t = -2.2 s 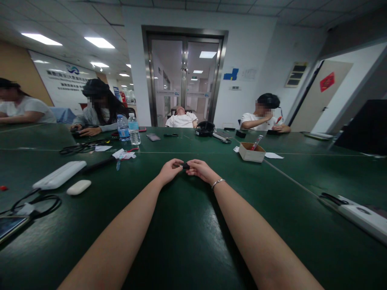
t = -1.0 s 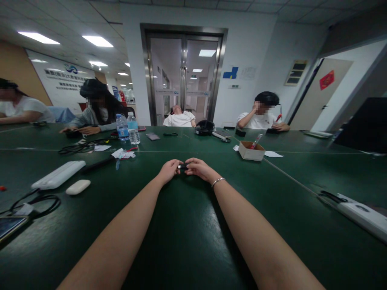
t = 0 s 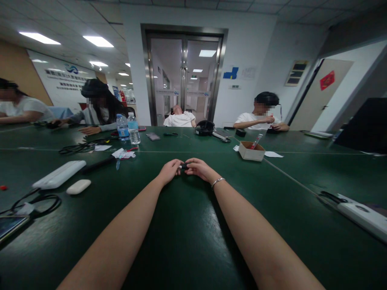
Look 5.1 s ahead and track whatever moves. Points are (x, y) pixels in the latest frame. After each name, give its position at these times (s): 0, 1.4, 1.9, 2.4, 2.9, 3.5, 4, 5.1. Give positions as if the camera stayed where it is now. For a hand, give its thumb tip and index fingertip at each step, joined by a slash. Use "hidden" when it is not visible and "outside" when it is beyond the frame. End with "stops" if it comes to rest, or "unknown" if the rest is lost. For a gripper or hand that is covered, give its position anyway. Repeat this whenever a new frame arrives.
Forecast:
right hand: (187, 166)/(187, 162) (187, 166)/(187, 162) (187, 166)/(187, 162) (187, 166)/(188, 162) (188, 166)/(187, 162) (187, 165)/(187, 162) (187, 165)/(187, 162) (183, 174)/(185, 168)

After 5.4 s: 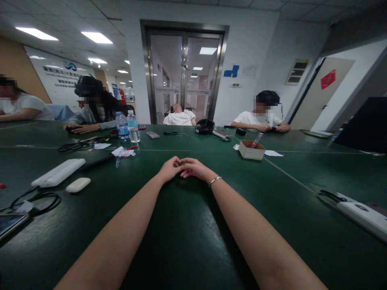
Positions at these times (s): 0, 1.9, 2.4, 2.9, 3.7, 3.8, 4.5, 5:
small black device with a silver end: (180, 164) (159, 179) (181, 169) (179, 169) (184, 164) stops
left hand: (185, 168)/(181, 166) (166, 183)/(165, 183) (186, 169)/(185, 169) (182, 165)/(181, 166) stops

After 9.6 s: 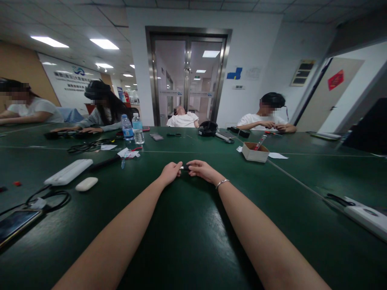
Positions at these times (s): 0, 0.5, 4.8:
left hand: (182, 162)/(181, 172) (183, 163)/(181, 172) (142, 187)/(143, 174)

